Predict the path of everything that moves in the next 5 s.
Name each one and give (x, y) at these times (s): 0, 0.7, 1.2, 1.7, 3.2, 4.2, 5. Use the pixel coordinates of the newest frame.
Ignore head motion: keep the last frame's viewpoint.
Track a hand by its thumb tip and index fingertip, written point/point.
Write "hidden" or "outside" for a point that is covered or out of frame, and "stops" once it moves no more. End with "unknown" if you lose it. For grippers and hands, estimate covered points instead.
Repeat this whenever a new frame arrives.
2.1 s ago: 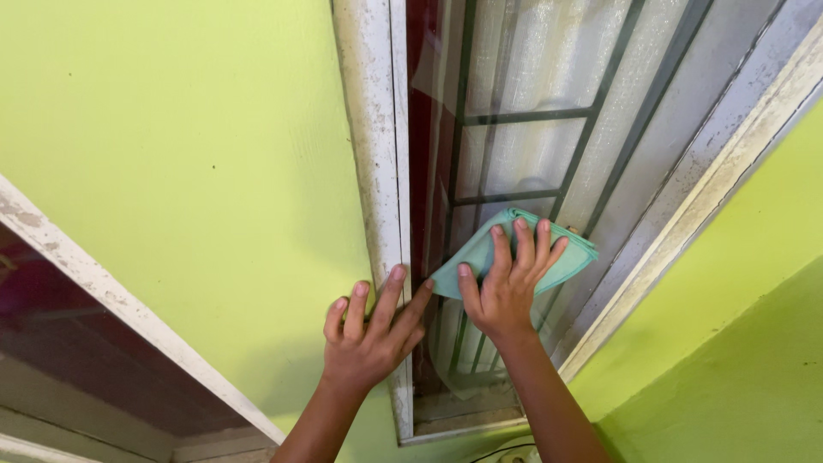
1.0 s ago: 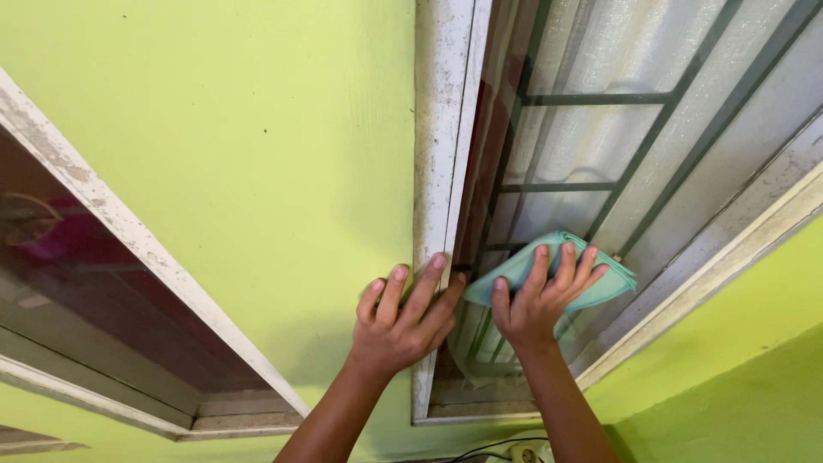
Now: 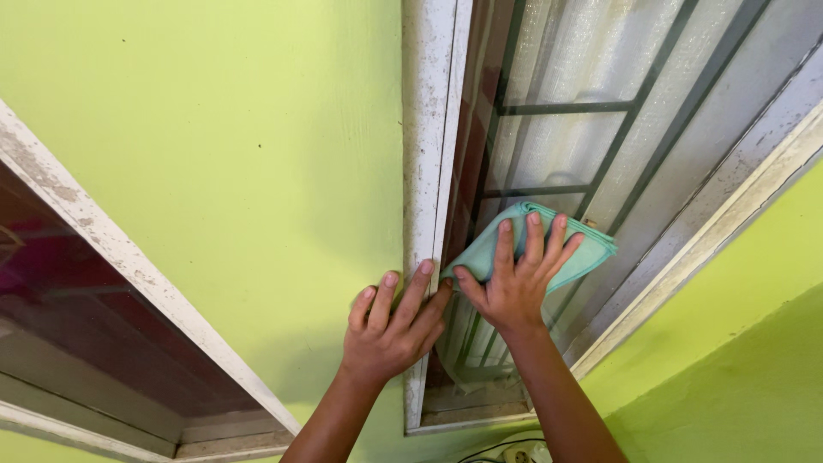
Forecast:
folded mint green cloth: (530, 250) (529, 271) (515, 287) (516, 289) (508, 309) (503, 323) (502, 327)
left hand: (437, 305)/(444, 279) (436, 302)/(444, 279) (438, 318)/(447, 291) (427, 328)/(451, 305) (428, 351)/(445, 326) (437, 357)/(452, 326) (444, 354)/(451, 324)
right hand: (454, 264)/(505, 220) (466, 284)/(508, 249) (456, 304)/(490, 271) (460, 306)/(495, 272) (463, 305)/(523, 279) (467, 322)/(522, 303) (465, 324)/(519, 306)

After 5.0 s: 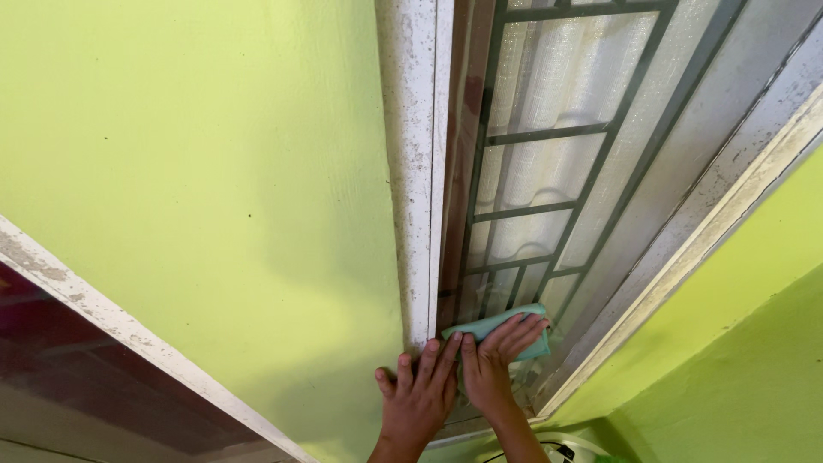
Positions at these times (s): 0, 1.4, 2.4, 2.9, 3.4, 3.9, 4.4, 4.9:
folded mint green cloth: (504, 333) (506, 333) (529, 325) (557, 308) (544, 301) (532, 261) (517, 283) (509, 310)
left hand: (451, 365)/(456, 336) (447, 361)/(461, 335) (473, 380)/(481, 344) (473, 363)/(478, 332) (456, 356)/(457, 334) (439, 316)/(432, 292) (436, 313)/(431, 290) (438, 317)/(435, 297)
right hand: (469, 333)/(519, 311) (471, 340)/(525, 311) (491, 330)/(555, 302) (517, 312)/(582, 282) (498, 323)/(525, 291) (470, 270)/(477, 240) (455, 305)/(462, 267) (459, 335)/(461, 299)

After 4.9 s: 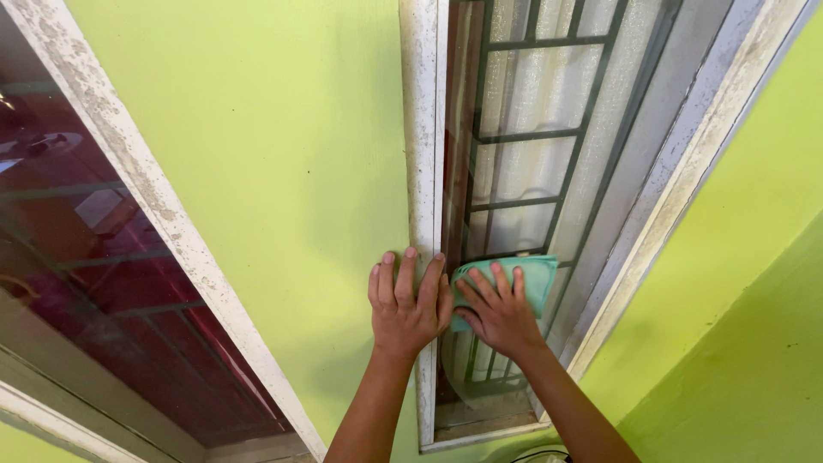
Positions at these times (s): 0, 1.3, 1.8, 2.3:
folded mint green cloth: (503, 289) (502, 244) (512, 247) (510, 204)
right hand: (460, 313)/(461, 280) (448, 264)/(452, 232) (463, 265)/(464, 232) (449, 222)/(449, 188)

